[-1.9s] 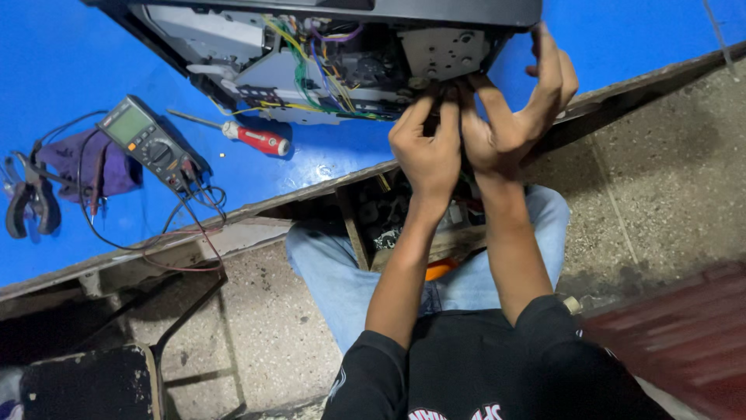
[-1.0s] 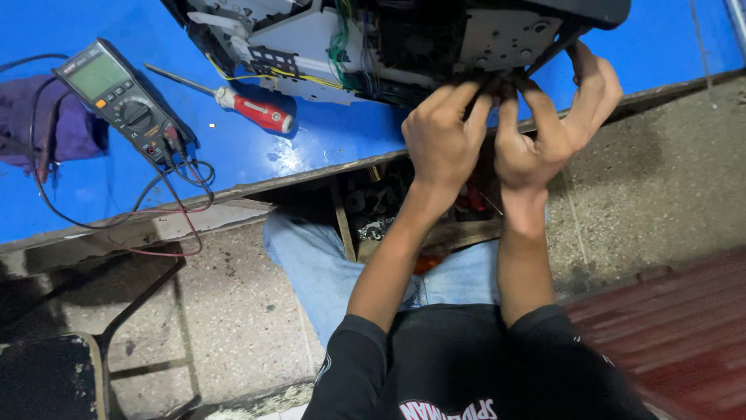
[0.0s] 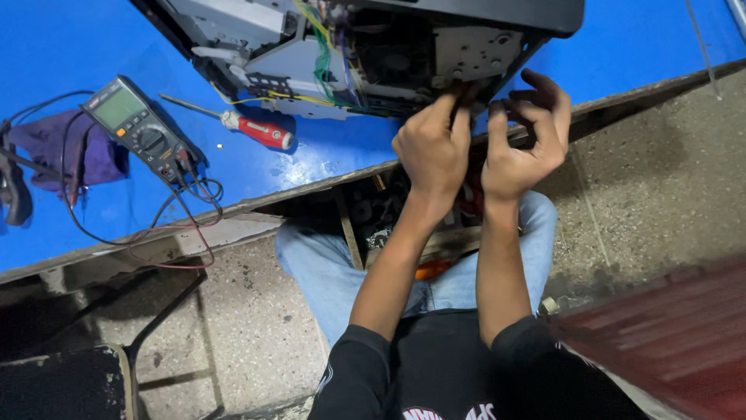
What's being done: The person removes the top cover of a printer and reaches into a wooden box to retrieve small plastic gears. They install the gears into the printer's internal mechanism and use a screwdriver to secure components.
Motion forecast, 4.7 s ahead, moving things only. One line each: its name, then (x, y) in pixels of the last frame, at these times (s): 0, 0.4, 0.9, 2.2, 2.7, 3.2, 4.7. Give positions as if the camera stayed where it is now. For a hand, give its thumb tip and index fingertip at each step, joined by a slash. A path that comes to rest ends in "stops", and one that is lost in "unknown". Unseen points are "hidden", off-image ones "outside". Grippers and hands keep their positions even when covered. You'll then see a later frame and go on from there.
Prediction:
small white plastic gear: hidden hidden hidden (469, 108) (428, 220) hidden (395, 209)
left hand: (465, 101)/(460, 90) (472, 107)/(466, 102) (467, 97)/(460, 95) (461, 126)/(454, 119) (390, 252)/(386, 245) (397, 270)/(389, 260) (390, 268)/(384, 259)
right hand: (494, 105)/(504, 100) (518, 107)/(525, 104) (501, 94)/(536, 54) (481, 121)/(490, 109) (431, 226)/(423, 212) (411, 237)/(410, 227) (402, 210)/(396, 207)

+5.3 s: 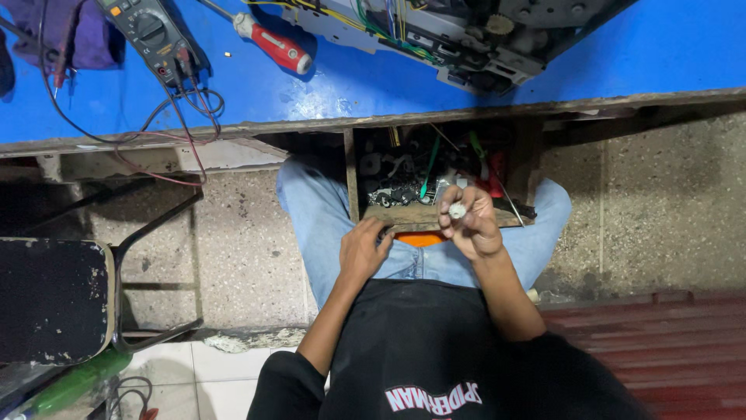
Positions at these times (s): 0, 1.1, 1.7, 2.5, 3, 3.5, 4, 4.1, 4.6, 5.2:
large cream plastic gear: (499, 23) (499, 23) (499, 23) (499, 23) (499, 23) (499, 23) (499, 23) (499, 23) (490, 23) (468, 96)
left hand: (392, 234)/(389, 223) (390, 234)/(385, 226) (388, 234)/(384, 225) (402, 180)/(380, 162) (440, 185)/(425, 181) (393, 177)/(384, 161) (431, 140)/(420, 130) (441, 113)/(427, 100) (518, 36)/(482, 8) (483, 109)/(464, 89)
right hand: (468, 217)/(465, 214) (367, 182)/(357, 175) (426, 197)/(424, 192) (438, 212)/(441, 204) (435, 208)/(438, 192) (439, 205)/(437, 191) (435, 205)/(435, 190) (438, 204)/(434, 188) (436, 201)/(439, 185) (435, 202)/(433, 189)

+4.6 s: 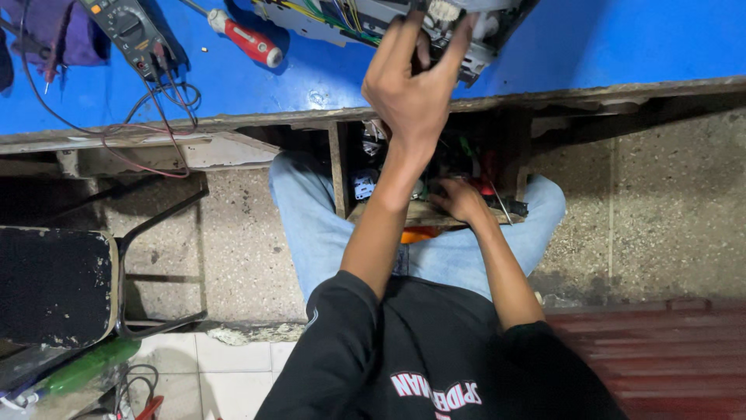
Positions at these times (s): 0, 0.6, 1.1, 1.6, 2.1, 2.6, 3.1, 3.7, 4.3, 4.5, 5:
large cream plastic gear: (443, 12) (427, 86) (388, 187) hidden hidden hidden hidden hidden hidden hidden hidden
red and white tube: (490, 166) (490, 166) (490, 166) (490, 166) hidden hidden hidden (475, 170) (466, 141) (461, 143) (421, 158)
left hand: (467, 23)/outside (439, 98)/(416, 78) (393, 195)/(383, 171) (442, 169)/(438, 149) (445, 188)/(454, 179) (435, 162)/(437, 138) (459, 196)/(466, 190) (406, 182)/(412, 165) (475, 183)/(485, 171) (468, 177)/(477, 166) (403, 158)/(409, 149)
right hand: (433, 197)/(437, 181) (431, 198)/(430, 185) (457, 192)/(483, 182) (374, 220)/(382, 213) (457, 171)/(488, 149) (433, 184)/(447, 184) (373, 215)/(370, 189) (438, 175)/(446, 180) (367, 222)/(371, 211) (383, 227)/(390, 209) (454, 198)/(467, 190)

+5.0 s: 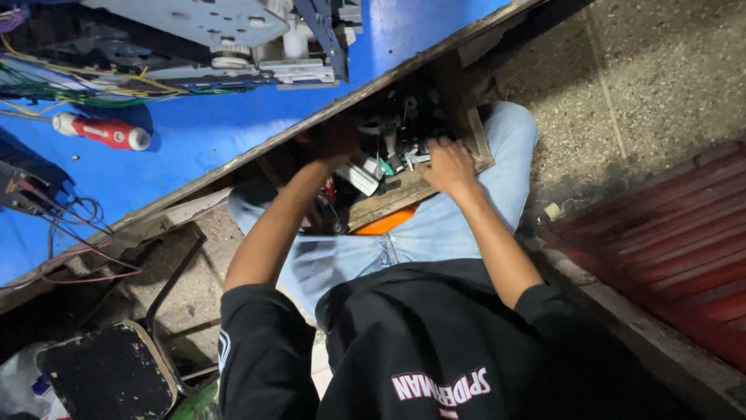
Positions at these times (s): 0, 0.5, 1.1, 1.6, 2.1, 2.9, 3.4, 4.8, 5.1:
left hand: (354, 139)/(357, 126) (379, 147)/(389, 141) (370, 168)/(376, 160) (373, 168)/(369, 168) (389, 215)/(390, 208) (386, 153)/(386, 154) (381, 184)/(377, 150) (339, 214)/(318, 199) (346, 223)/(329, 207)
right hand: (412, 166)/(426, 148) (357, 213)/(365, 183) (380, 228)/(377, 194) (414, 142)/(425, 136) (415, 115)/(414, 97) (422, 112)/(424, 111) (421, 168)/(413, 151) (395, 195)/(366, 174) (415, 203)/(389, 183)

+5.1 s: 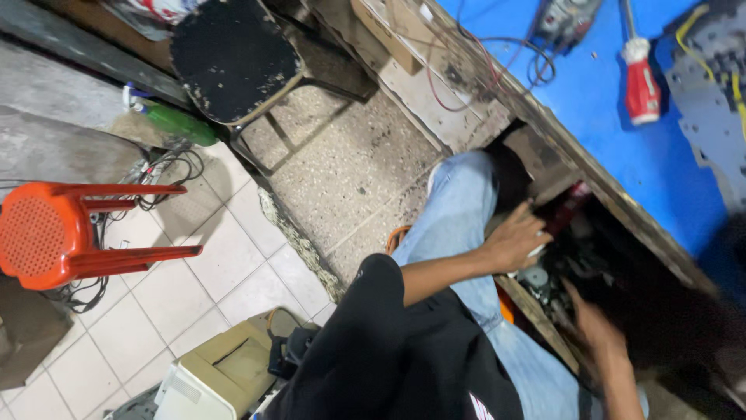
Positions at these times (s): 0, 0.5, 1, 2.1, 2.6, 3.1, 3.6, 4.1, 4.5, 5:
green-handled tool: hidden hidden (568, 280) (604, 313) (618, 314) (617, 321) (617, 320) (624, 329) (639, 316) (638, 315)
flat white strip: hidden hidden hidden (626, 319) (645, 331) stops
left hand: (534, 259)/(549, 239) (540, 260)/(550, 240) (562, 243)/(575, 230) (571, 268)/(591, 277) (555, 261)/(553, 246) (635, 261)/(668, 241) (586, 253)/(617, 260) (603, 283)/(609, 264) (631, 264)/(638, 243) (668, 186)/(678, 167)
right hand: (555, 310)/(563, 277) (586, 294)/(612, 271) (575, 297)/(594, 304) (601, 322)/(612, 306) (602, 316)/(607, 307) (605, 318)/(610, 308) (613, 326)/(610, 309) (622, 333)/(628, 303) (619, 330)/(628, 306) (614, 321)/(625, 304)

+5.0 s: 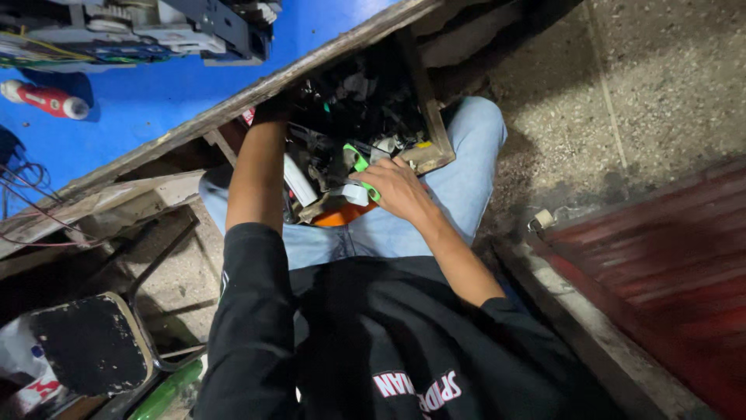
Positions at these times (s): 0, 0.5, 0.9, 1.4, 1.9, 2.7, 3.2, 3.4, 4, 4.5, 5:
small white plastic gear: hidden hidden hidden hidden hidden hidden hidden hidden (325, 198) (353, 185) (306, 211)
small white plastic gear: hidden hidden hidden (290, 167) (257, 199) (237, 220) (258, 216) (256, 228) (238, 231) hidden hidden
green-handled tool: (364, 173) (366, 172) (362, 168) (358, 168) hidden hidden hidden (343, 161) stops
left hand: (306, 64)/(295, 47) (306, 94)/(303, 86) (315, 97)/(306, 90) (302, 171)/(281, 157) (265, 212)/(240, 189) (260, 222)/(256, 194) (265, 229)/(254, 205) (273, 234)/(259, 215) (240, 211)/(222, 187) (278, 227)/(265, 209) (293, 227)/(278, 207)
right hand: (371, 190)/(352, 179) (378, 190)/(355, 179) (377, 191)/(354, 180) (359, 170)/(343, 152) (280, 195)/(267, 172) (229, 262)/(192, 235) (236, 268)/(249, 210) (253, 240)/(236, 223) (316, 185)/(320, 174) (363, 184)/(352, 176) (331, 206)/(325, 200)

